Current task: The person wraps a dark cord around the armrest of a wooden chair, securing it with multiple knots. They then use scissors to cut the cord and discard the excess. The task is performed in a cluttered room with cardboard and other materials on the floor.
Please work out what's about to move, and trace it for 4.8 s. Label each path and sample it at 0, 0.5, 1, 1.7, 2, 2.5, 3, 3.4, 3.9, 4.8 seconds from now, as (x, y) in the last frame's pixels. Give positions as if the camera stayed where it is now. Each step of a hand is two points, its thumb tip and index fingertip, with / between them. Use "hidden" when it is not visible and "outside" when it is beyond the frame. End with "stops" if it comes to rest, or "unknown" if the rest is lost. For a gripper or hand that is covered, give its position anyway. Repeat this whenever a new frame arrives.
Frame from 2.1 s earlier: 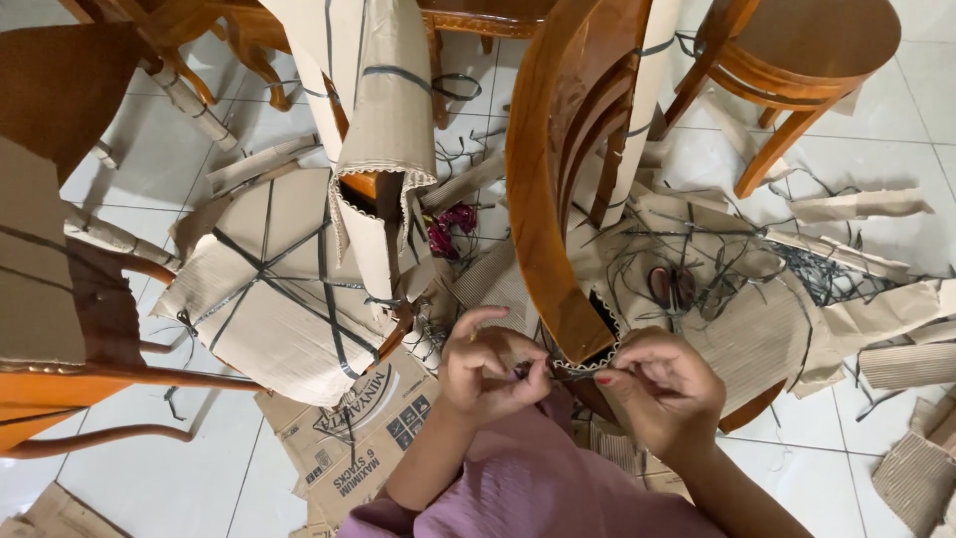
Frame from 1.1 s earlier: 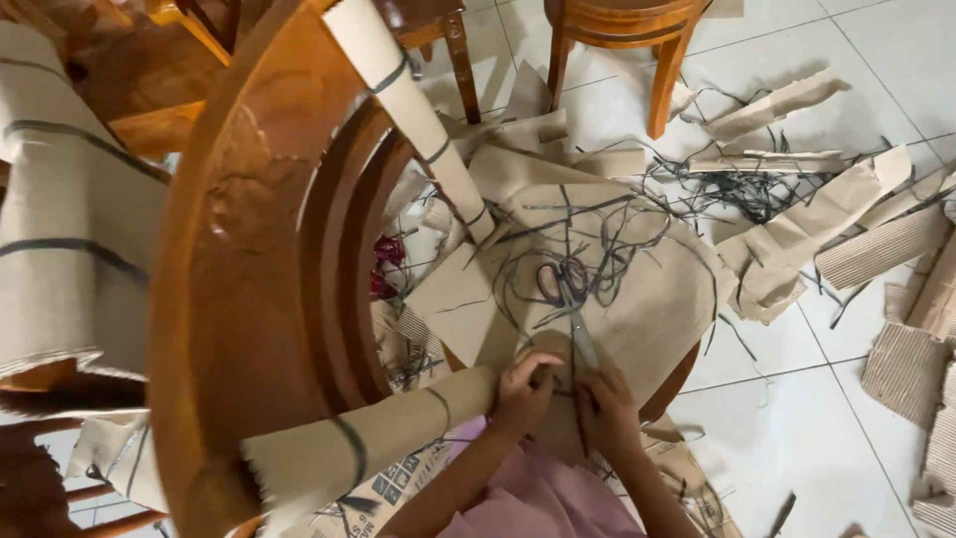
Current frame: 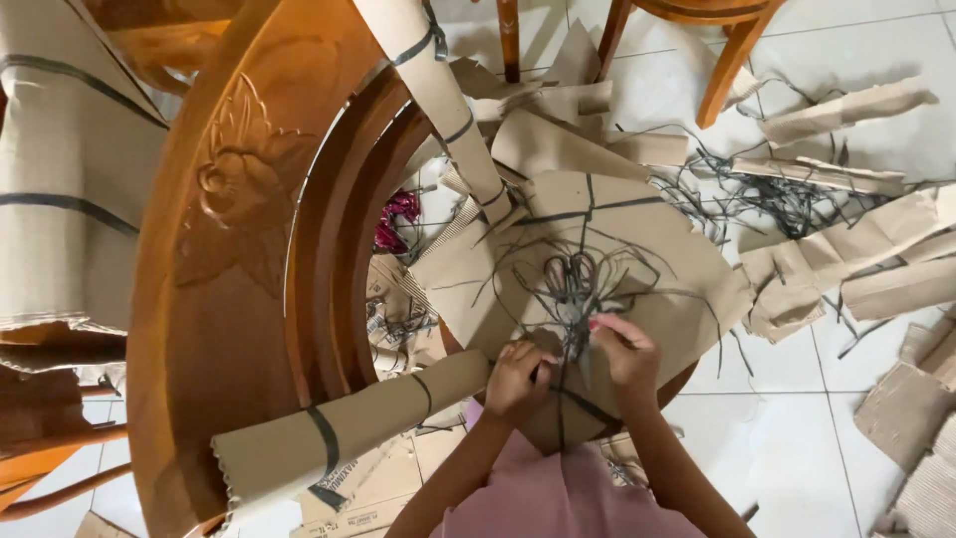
length of dark cord: (583, 320) (591, 314) (605, 317) (555, 349) (523, 366) (472, 364) (461, 392) (460, 406) (461, 410) (512, 423)
left hand: (544, 362)/(552, 365) (542, 372)/(546, 365) (533, 377)/(532, 366) (509, 449)/(517, 432) (437, 430)/(442, 415) (430, 382)/(410, 342) (435, 404)/(442, 401) (446, 420)/(453, 424) (442, 441)/(452, 440) (495, 449)/(505, 441)
right hand: (593, 329)/(597, 316) (584, 310)/(601, 310) (616, 312)/(612, 307) (567, 338)/(565, 330) (531, 344)/(533, 345) (498, 348)/(507, 351) (484, 389)/(488, 386) (475, 407)/(481, 397) (472, 406)/(468, 395) (527, 404)/(530, 400)

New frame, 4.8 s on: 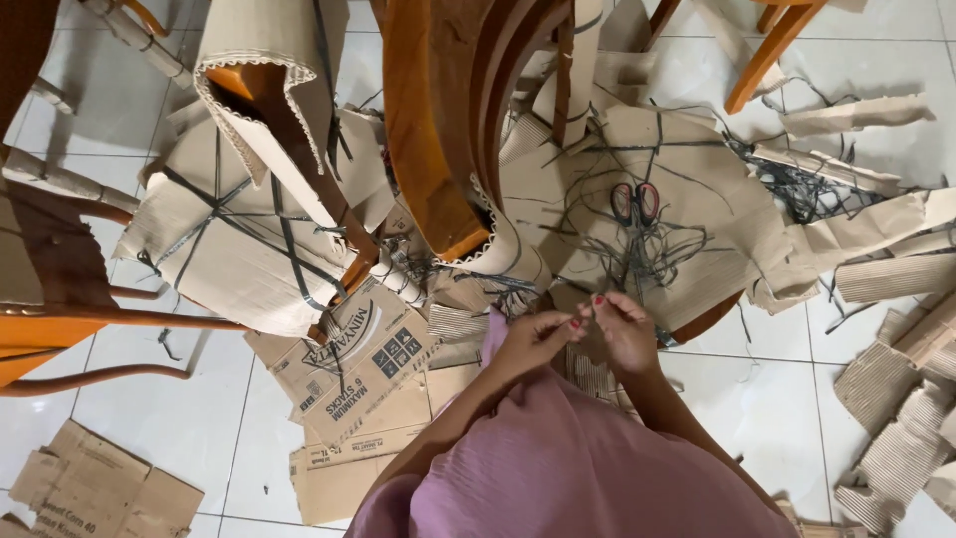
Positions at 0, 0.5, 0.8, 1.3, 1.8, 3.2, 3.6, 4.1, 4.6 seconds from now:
length of dark cord: (587, 311) (598, 303) (592, 302) (594, 306) (624, 307) (606, 312) (609, 311) (617, 320) (615, 320)
left hand: (576, 327)/(586, 321) (591, 321)/(598, 311) (586, 307)/(591, 297) (599, 319)/(602, 314) (613, 315)/(620, 307) (598, 306)/(593, 307) (603, 317)/(599, 316) (625, 304)/(627, 285) (618, 293)/(634, 281)
right hand: (599, 298)/(598, 298) (605, 300)/(604, 294) (591, 317)/(593, 307) (602, 319)/(593, 324) (625, 316)/(628, 316) (617, 312)/(614, 313) (620, 307)/(614, 308) (600, 347)/(600, 353) (597, 361)/(592, 361)

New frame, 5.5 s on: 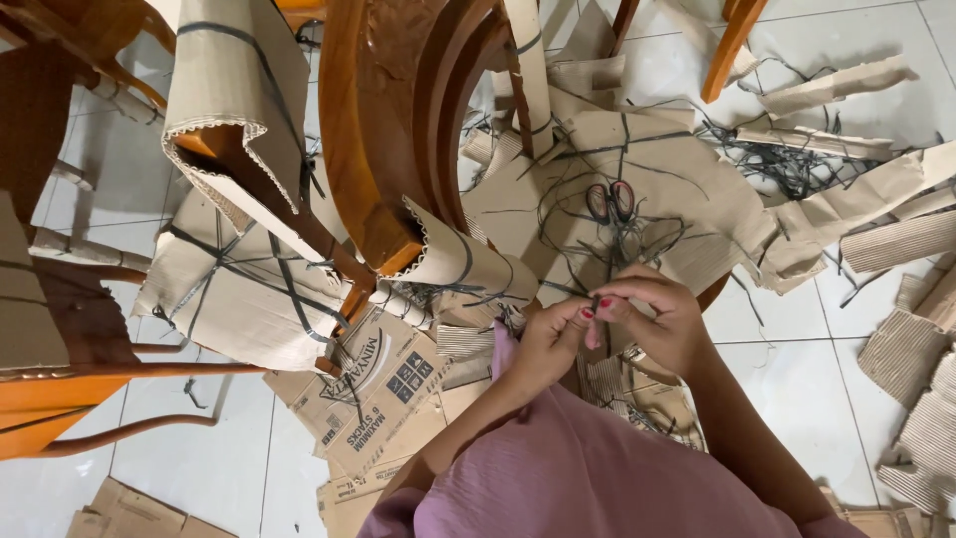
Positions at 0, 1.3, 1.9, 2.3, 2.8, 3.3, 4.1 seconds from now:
left hand: (596, 303)/(609, 328) (592, 306)/(599, 289) (590, 311)/(592, 301) (587, 307)/(588, 297) (589, 314)/(586, 283) (578, 312)/(569, 284) (583, 307)/(563, 302)

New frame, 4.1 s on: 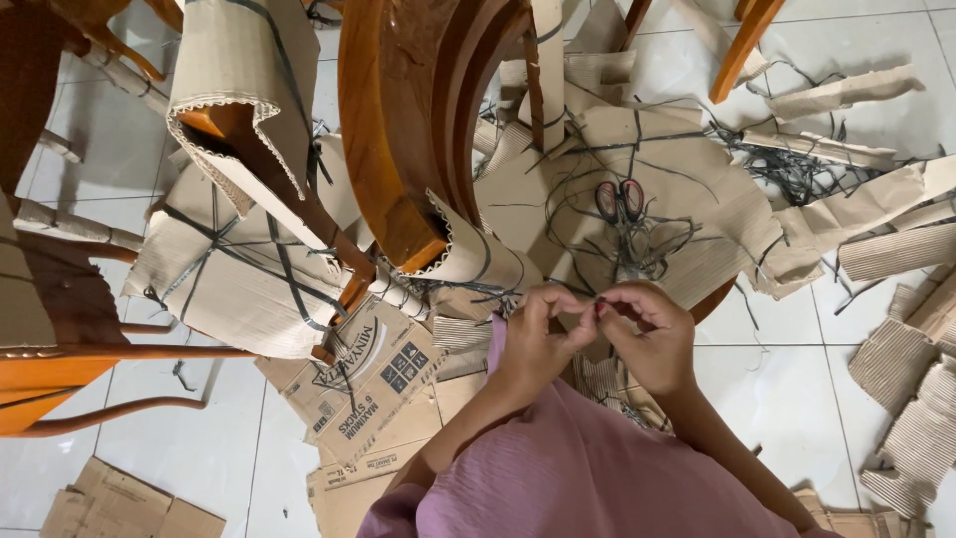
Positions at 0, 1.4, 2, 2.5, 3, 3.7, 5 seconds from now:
length of dark cord: (595, 305) (597, 299) (599, 296) (597, 293) (578, 291) (554, 309) (552, 202)
left hand: (595, 307)/(575, 301) (595, 304)/(570, 294) (596, 298)/(598, 286) (589, 289)/(591, 282) (529, 300)/(543, 315) (518, 376)/(520, 389) (481, 246)/(480, 236)
right hand: (603, 307)/(600, 293) (602, 303)/(605, 296) (604, 301)/(607, 293) (601, 293)/(601, 292) (640, 254)/(649, 261) (597, 231)/(593, 231) (595, 179)/(601, 192)

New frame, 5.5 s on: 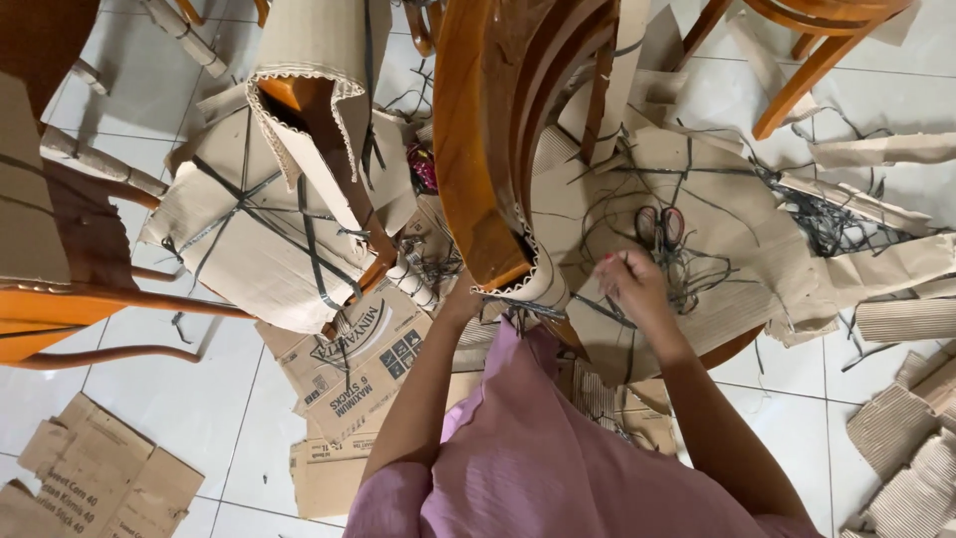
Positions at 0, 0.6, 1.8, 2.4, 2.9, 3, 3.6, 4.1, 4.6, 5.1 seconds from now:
length of dark cord: (583, 262) (564, 337) (545, 329) (543, 344) (546, 316) (547, 316) (566, 314) (554, 335) stops
left hand: (507, 288)/(506, 269) (552, 362)/(551, 357) (543, 328)/(535, 330) (546, 344)/(545, 348) (490, 318)/(500, 324) (497, 320)/(505, 329) (551, 323)/(553, 326) (555, 327)/(553, 321) (554, 333)/(549, 326) (554, 336)/(551, 327)
right hand: (608, 260)/(602, 272) (575, 337)/(581, 341) (558, 347)/(548, 332) (553, 352)/(549, 341) (580, 291)/(581, 291) (578, 290)/(581, 290) (587, 312)/(585, 310) (556, 351)/(562, 321) (566, 342)/(564, 335) (562, 321)/(558, 313)

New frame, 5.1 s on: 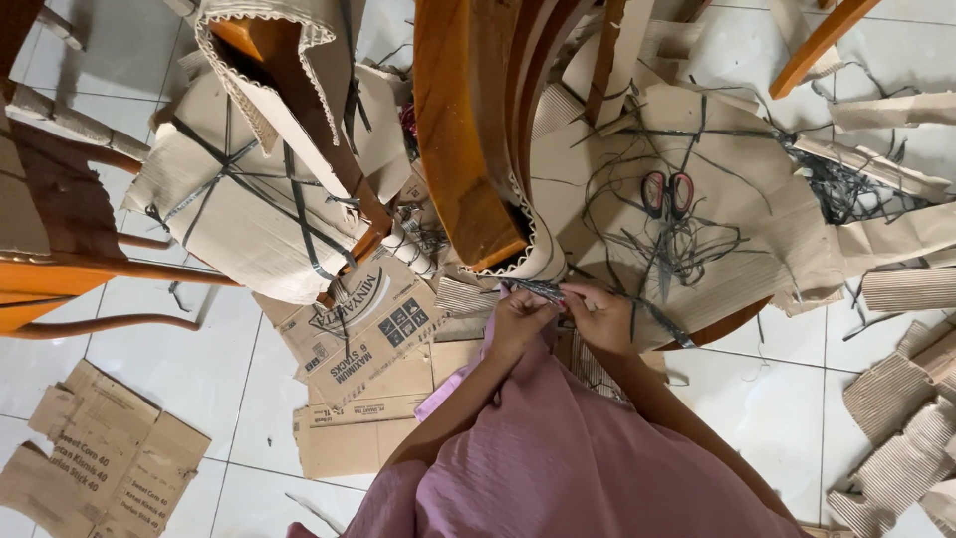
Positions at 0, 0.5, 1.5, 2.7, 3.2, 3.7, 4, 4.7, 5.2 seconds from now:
black and red scissors: (668, 214) (668, 214) (668, 214) (668, 214) (668, 214) (668, 214) (645, 220) (648, 316) (646, 309)
length of dark cord: (559, 299) (558, 302) (549, 303) (566, 280) (574, 272) (587, 261) (576, 270) stops
tangled bunch of dark cords: (686, 247) (686, 247) (686, 247) (686, 247) (686, 247) (686, 247) (668, 241) (652, 303) (652, 319)
left hand: (556, 306)/(553, 297) (551, 304)/(550, 291) (546, 300)/(539, 295) (520, 286)/(528, 291) (521, 293)/(527, 298) (612, 286)/(612, 270) (608, 286)/(610, 268) (671, 319)/(691, 291) (667, 329)/(685, 264)
right hand: (565, 291)/(561, 282) (564, 297)/(555, 288) (564, 300)/(559, 292) (598, 266)/(604, 271) (593, 264)/(604, 270) (625, 254)/(672, 218) (636, 262)/(661, 231) (639, 329)/(629, 321) (653, 350)/(648, 344)

